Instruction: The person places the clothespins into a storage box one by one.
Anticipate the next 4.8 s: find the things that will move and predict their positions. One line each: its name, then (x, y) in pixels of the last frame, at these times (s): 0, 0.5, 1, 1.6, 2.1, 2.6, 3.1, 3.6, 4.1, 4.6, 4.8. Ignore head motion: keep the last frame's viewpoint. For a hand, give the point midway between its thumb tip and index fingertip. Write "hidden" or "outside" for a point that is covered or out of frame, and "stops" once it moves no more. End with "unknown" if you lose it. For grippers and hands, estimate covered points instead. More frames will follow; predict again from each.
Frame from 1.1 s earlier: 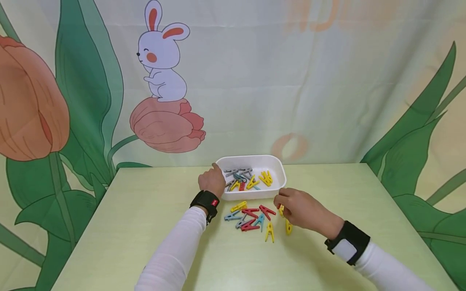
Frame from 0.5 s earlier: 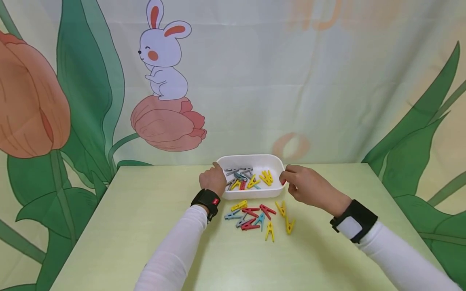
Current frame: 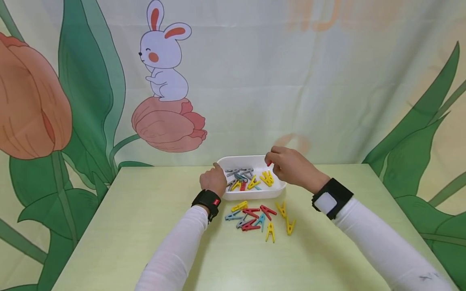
red clothespin: (269, 162) (260, 153) (255, 159) (271, 186) stops
right hand: (262, 165) (252, 155) (246, 160) (240, 159) (242, 162) unknown

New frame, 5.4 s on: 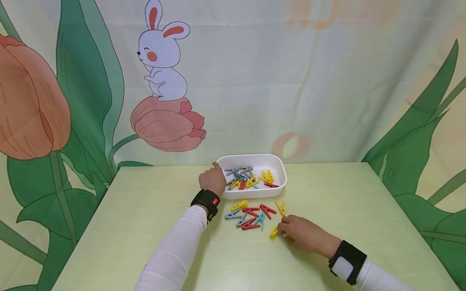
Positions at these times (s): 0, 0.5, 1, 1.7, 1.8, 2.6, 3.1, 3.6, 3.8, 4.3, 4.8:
yellow clothespin: (285, 234) (290, 218) (290, 196) (281, 169) (278, 166) (262, 157) (257, 161) (260, 182) stops
right hand: (271, 227) (274, 214) (275, 196) (263, 171) (261, 169) (246, 159) (242, 162) (242, 160) (240, 160) (234, 164) (233, 182)

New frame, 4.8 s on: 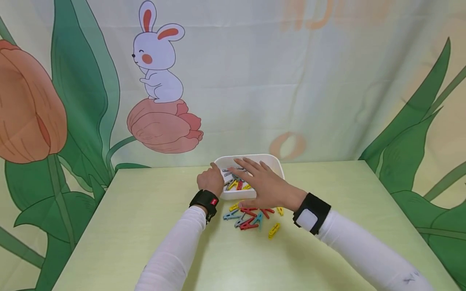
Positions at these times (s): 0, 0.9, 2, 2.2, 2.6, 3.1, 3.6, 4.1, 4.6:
light blue clothespin: (258, 220) hidden (261, 237) (261, 237) (262, 237) (265, 235) (266, 223) (267, 207) (271, 184)
red clothespin: (248, 226) (248, 226) (249, 231) (251, 233) (253, 232) (254, 230) (262, 222) (269, 229) (269, 229)
right hand: (230, 183) (240, 226) (247, 227) (248, 227) (250, 227) (251, 225) (250, 216) (253, 204) (255, 182)

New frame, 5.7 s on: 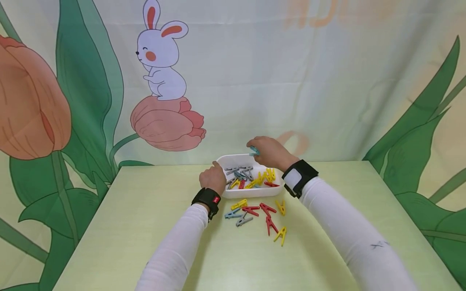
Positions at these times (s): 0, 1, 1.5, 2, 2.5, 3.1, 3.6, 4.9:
light blue clothespin: (254, 150) (247, 175) stops
gray clothespin: (243, 221) (243, 221) (243, 221) (243, 221) (243, 221) (243, 221) hidden (246, 233)
right hand: (243, 152) (239, 159) (237, 160) unknown

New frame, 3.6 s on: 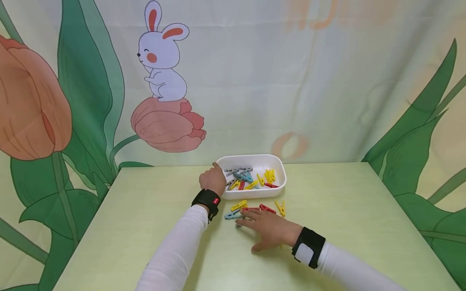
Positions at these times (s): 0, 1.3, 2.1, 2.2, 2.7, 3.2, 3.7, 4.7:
gray clothespin: hidden (246, 234) (249, 233) (250, 228) (259, 210) (264, 179) (260, 159) (254, 161)
right hand: (237, 226) (237, 222) (241, 220) (242, 217) (249, 201) (254, 174) (252, 157) (247, 159)

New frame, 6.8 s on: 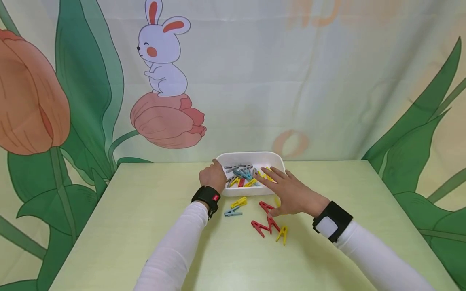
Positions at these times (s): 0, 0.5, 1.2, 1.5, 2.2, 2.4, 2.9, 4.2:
red clothespin: (273, 225) (273, 225) (273, 225) (270, 224) (275, 232) (275, 231) (275, 229) (283, 190)
right hand: (254, 191) (257, 218) (262, 228) (262, 229) (264, 227) (264, 227) (263, 225) (268, 191)

